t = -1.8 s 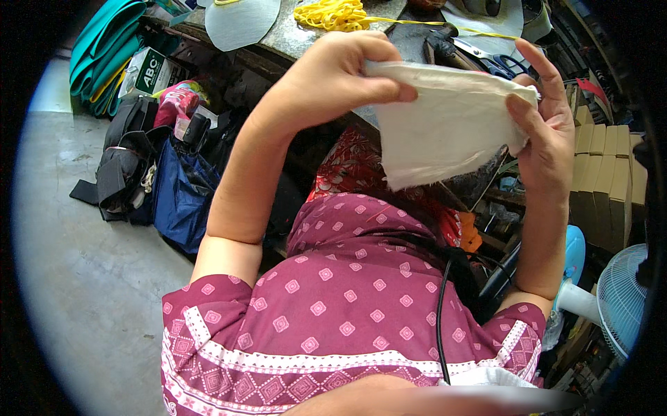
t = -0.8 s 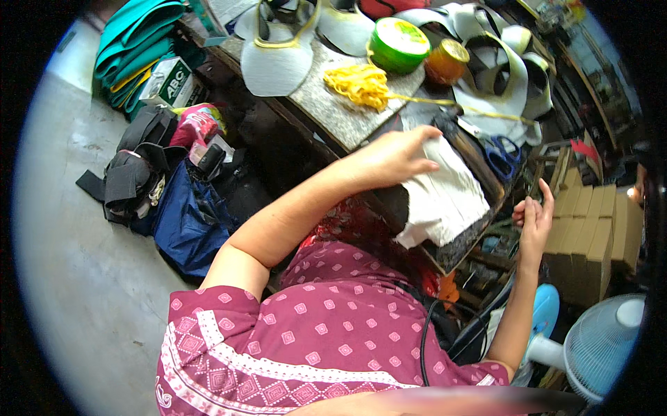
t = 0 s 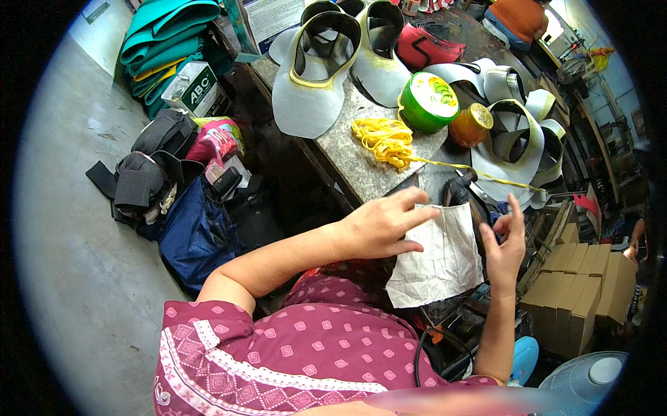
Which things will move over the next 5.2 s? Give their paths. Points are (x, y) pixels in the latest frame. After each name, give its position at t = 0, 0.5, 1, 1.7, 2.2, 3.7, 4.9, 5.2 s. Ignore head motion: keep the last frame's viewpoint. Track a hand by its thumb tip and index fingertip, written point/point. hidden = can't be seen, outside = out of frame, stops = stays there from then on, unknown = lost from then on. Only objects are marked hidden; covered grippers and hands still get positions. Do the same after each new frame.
stack of grey shoe uppers with yellow rim: (313, 78) (313, 78) (313, 78) (310, 62) (308, 65) (298, 62) stops
stack of grey shoe uppers with yellow rim: (379, 57) (379, 57) (379, 57) (353, 50) (372, 52) stops
pile of pale grey shoe uppers: (513, 151) (513, 151) (513, 151) (513, 151) (513, 151) (515, 122) (521, 125) (521, 125)
left hand: (417, 246)/(437, 210) (424, 112)/(423, 84) (309, 73)/(281, 42) (299, 32)/(277, 19) (310, 37)/(264, 20) (484, 77)/(475, 57) (405, 108)/(395, 72) (385, 90)/(379, 73)
right hand: (485, 228)/(509, 194) (469, 141)/(499, 100) (401, 37)/(430, 23) outside (387, 58)/(401, 11) (504, 132)/(508, 109) (448, 165)/(444, 149) (409, 153)/(401, 141)

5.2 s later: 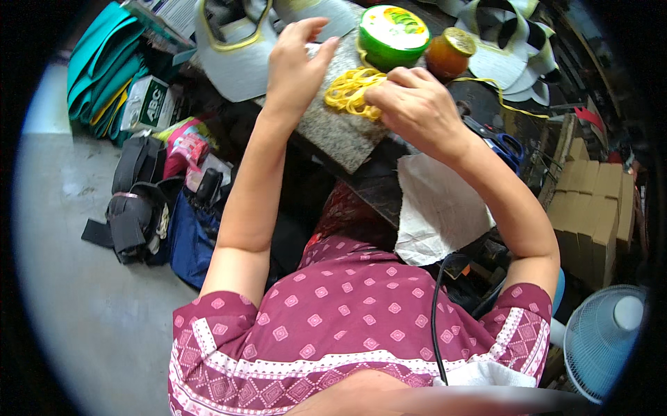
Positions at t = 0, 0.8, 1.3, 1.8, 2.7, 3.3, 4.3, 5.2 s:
bundle of yellow ribbon: (354, 93) (572, 112) (581, 123) (575, 127) (535, 107) (535, 107) (535, 107) (542, 124)
round green tub: (393, 36) (393, 36) (407, 57) (510, 91) (492, 90) (486, 75) (488, 76) (478, 72)
left hand: (338, 40)/(326, 24) (358, 65)/(347, 40) (411, 83)/(405, 28) (499, 115)/(513, 73) (473, 89)/(496, 75) (466, 80)/(489, 65) (461, 88)/(485, 64) (492, 111)/(498, 102)
right hand: (383, 103)/(370, 94) (608, 105)/(612, 93) (614, 127)/(616, 113) (592, 122)/(598, 114) (522, 87)/(532, 65) (505, 83)/(517, 53) (546, 127)/(554, 105) (570, 133)/(582, 118)

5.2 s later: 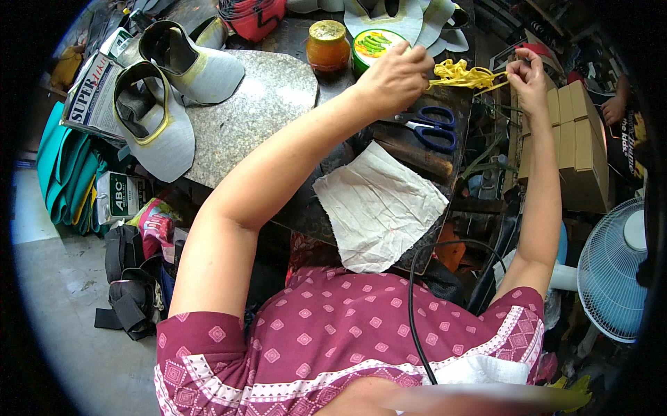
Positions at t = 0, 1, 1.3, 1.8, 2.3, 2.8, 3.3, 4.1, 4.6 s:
round green tub: (375, 52) (375, 52) (375, 52) (375, 52) (375, 52) (375, 52) (375, 52) (369, 61) (360, 64)
left hand: (409, 88)/(413, 76) (402, 90)/(422, 70) (381, 98)/(395, 70) (302, 109)/(294, 86) (302, 104)/(286, 112) (294, 97)/(285, 107) (315, 93)/(301, 60) (319, 108)/(306, 80) (312, 93)/(301, 83)
right hand: (508, 70)/(515, 48) (503, 181)/(508, 164) (492, 195)/(511, 183) (491, 90)/(501, 63) (242, 23)/outside (281, 7)/outside (369, 56)/outside (372, 67)/(363, 14) (278, 20)/outside

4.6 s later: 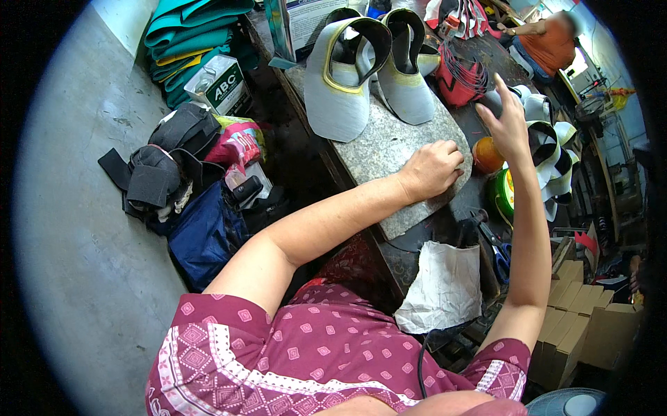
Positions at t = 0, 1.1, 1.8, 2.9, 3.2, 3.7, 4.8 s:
rectangular metal tin labelled SUPER: hidden outside (313, 1) outside outside (306, 0) (289, 3)
left hand: (459, 174)/(459, 162) (316, 22)/(275, 19) (345, 36)/(303, 23) (326, 23)/outside (319, 24)/outside (310, 45)/(278, 37) (313, 168)/(309, 146)
right hand: (479, 106)/(497, 74) (394, 159)/(399, 119) (411, 149)/(418, 115) (404, 147)/(413, 109) (408, 147)/(415, 111) (406, 140)/(413, 107) (415, 141)/(420, 109)

